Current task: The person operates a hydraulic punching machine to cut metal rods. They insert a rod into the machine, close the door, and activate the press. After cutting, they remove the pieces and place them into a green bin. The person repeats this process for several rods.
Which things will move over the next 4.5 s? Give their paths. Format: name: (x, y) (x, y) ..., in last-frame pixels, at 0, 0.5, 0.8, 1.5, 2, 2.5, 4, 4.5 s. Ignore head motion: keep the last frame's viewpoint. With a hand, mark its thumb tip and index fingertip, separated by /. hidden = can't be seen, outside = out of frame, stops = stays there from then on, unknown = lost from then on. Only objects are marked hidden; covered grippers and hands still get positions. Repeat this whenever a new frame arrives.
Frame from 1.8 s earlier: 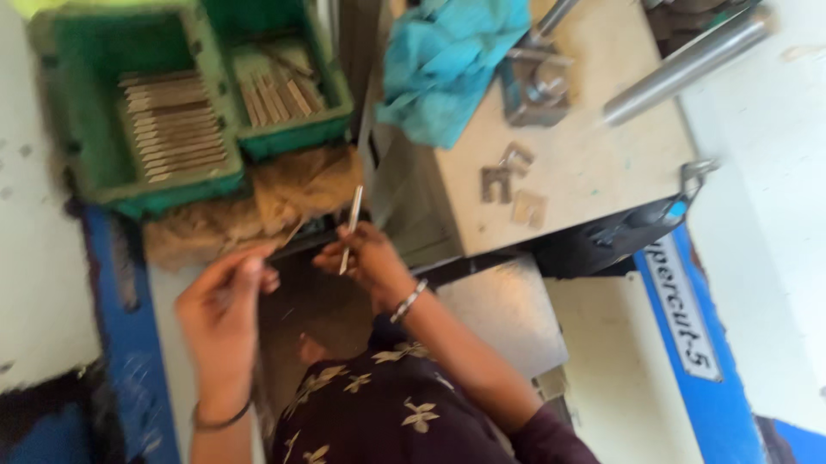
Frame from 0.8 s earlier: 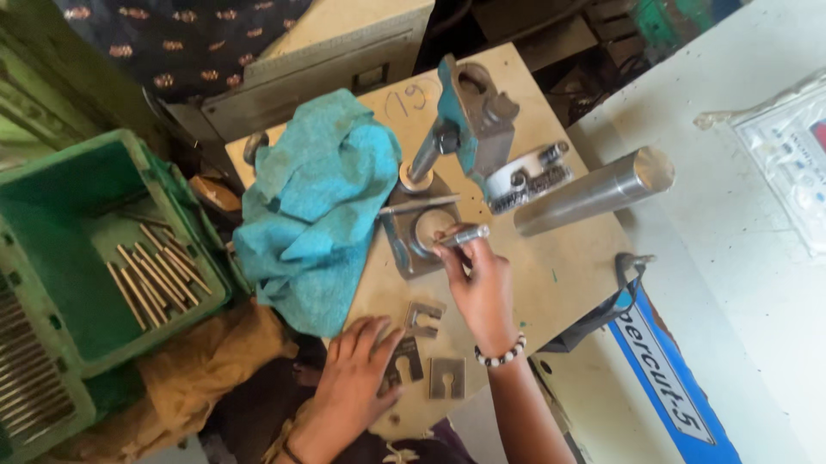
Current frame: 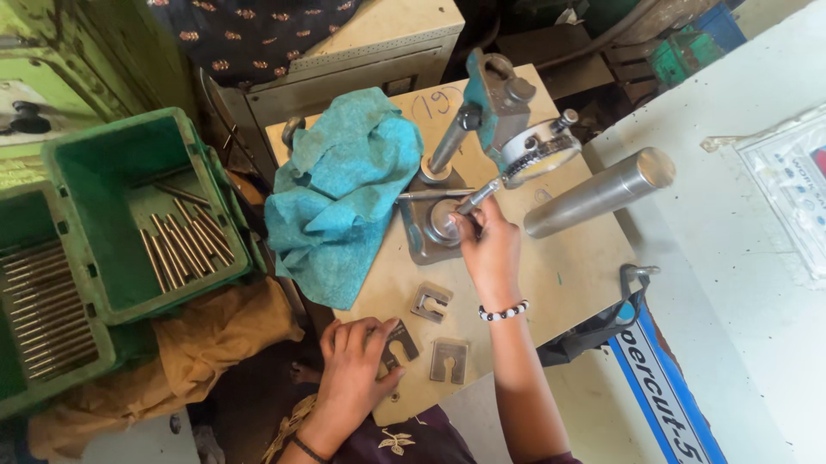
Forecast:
shiny machined metal rod: (474, 202) (466, 195) (409, 287) (402, 379) (455, 388) (459, 349) (451, 351) (451, 329)
dark slotted gauge plate: (396, 344) (387, 343) (379, 344) (403, 376) (396, 350) hidden (382, 334) (382, 334)
small U-shaped steel gauge: (431, 303) (431, 303) (431, 303) (431, 303) (431, 303) (435, 309) (434, 369) (438, 344)
left hand: (399, 373)/(391, 320) (397, 360)/(370, 311) (376, 333)/(371, 340) (391, 356)/(404, 377) (391, 337)/(384, 348) (416, 315)/(430, 277) (439, 335)/(448, 342) (444, 321)/(457, 318)
right hand: (454, 217)/(467, 204) (447, 215)/(459, 205) (416, 312)/(416, 307) (418, 391)/(418, 389) (436, 388)/(453, 398) (464, 362)/(460, 381) (461, 372)/(464, 366) (461, 345)/(447, 347)

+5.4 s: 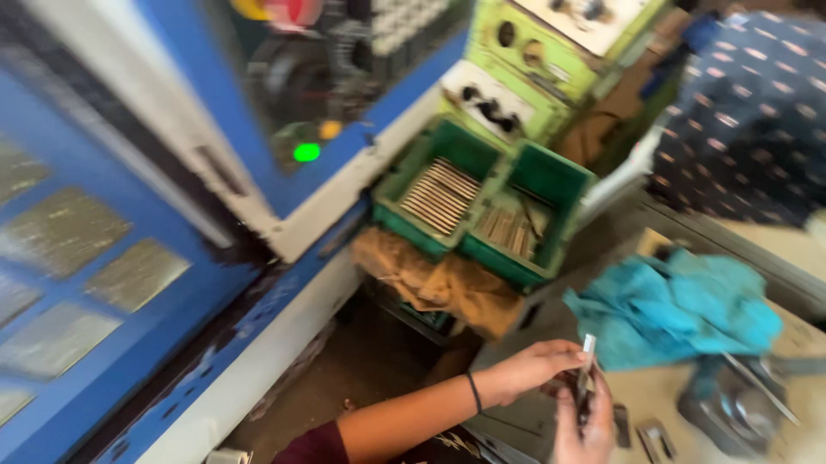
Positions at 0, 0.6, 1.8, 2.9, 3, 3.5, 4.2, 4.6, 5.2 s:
shiny machined metal rod: (585, 369) (272, 318) (221, 282) (212, 242) (190, 268) (38, 455) outside outside outside
dull metal rod: hidden hidden hidden (322, 279) (298, 272) (120, 292) outside outside outside
shiny machined metal rod: hidden hidden hidden hidden hidden hidden (29, 308) (44, 350) (45, 345)
blue sliding machine door with windows: (77, 264) (77, 264) (71, 275) outside outside outside outside outside outside
left hand: (580, 356)/(589, 361) (262, 278)/(272, 293) (201, 246)/(220, 234) (216, 229)/(236, 228) (191, 258)/(213, 254) (62, 415)/(59, 416) outside outside outside
right hand: (564, 393)/(590, 364) (420, 301)/(414, 289) (495, 237)/(498, 230) (345, 252)/(332, 246) (321, 247)/(308, 244) (169, 251)/(160, 241) (63, 264)/(43, 283) (36, 282)/(31, 307) outside/(21, 321)

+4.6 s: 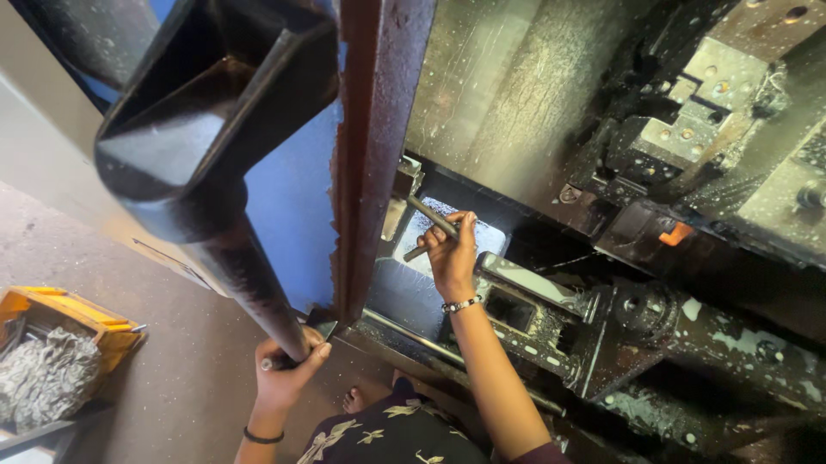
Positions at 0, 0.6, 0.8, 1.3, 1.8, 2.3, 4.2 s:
shiny machined metal rod: (276, 362) (269, 373) (269, 374) (278, 368) (287, 362) (319, 310) hidden
dull metal rod: (434, 217) (426, 205) (424, 203) (430, 206) (427, 201) (427, 201) hidden
shiny machined metal rod: (421, 249) (423, 243) (406, 243) (408, 252) (442, 250) (563, 436) outside
blue sliding machine door with windows: (265, 193) (253, 226) (259, 230) (252, 182) (258, 149) (285, 124) hidden
left hand: (325, 349)/(315, 349) (322, 356)/(310, 353) (324, 359)/(311, 354) (331, 362)/(320, 357) (333, 335)/(328, 330) (341, 300)/(347, 294) unknown
right hand: (477, 217)/(454, 222) (411, 218)/(438, 209) (379, 241)/(438, 210) (398, 249)/(446, 215) (423, 248)/(456, 231) (574, 455)/(558, 438) outside

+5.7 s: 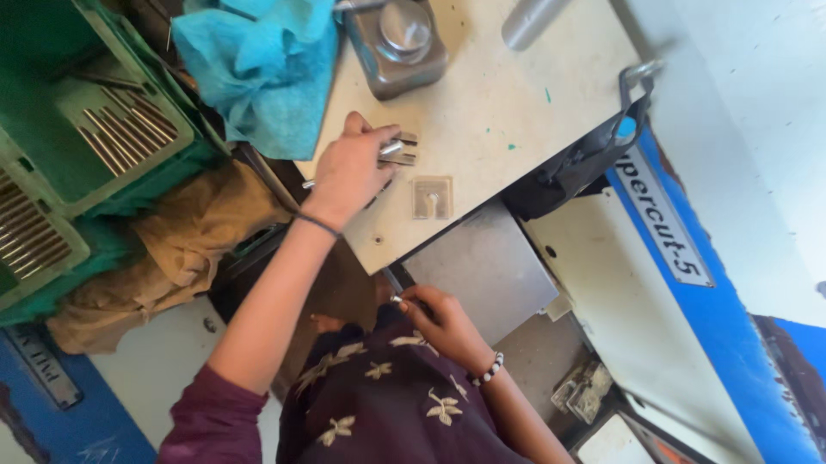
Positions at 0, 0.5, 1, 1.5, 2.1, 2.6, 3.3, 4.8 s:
shiny machined metal rod: (354, 165) (381, 243) (377, 256) (395, 272) (393, 278) (396, 267) (331, 250) (366, 325)
shiny machined metal rod: (407, 303) (448, 260) (446, 255) (448, 261) (443, 263) (445, 258) (402, 252) (437, 378)
square keyhole gauge plate: (432, 197) (416, 219) (412, 231) (431, 241) (428, 244) (435, 244) (415, 191) (415, 191)
left hand: (397, 174)/(402, 132) (423, 238)/(402, 196) (411, 226)/(401, 236) (424, 234)/(429, 240) (413, 233)/(424, 241) (424, 237)/(434, 244) (342, 241)/(353, 233) (367, 297)/(369, 298)
right hand: (403, 307)/(402, 302) (447, 263)/(444, 254) (445, 259)/(442, 249) (447, 266)/(453, 257) (445, 268)/(448, 260) (449, 263)/(439, 257) (402, 264)/(390, 259) (437, 395)/(438, 382)

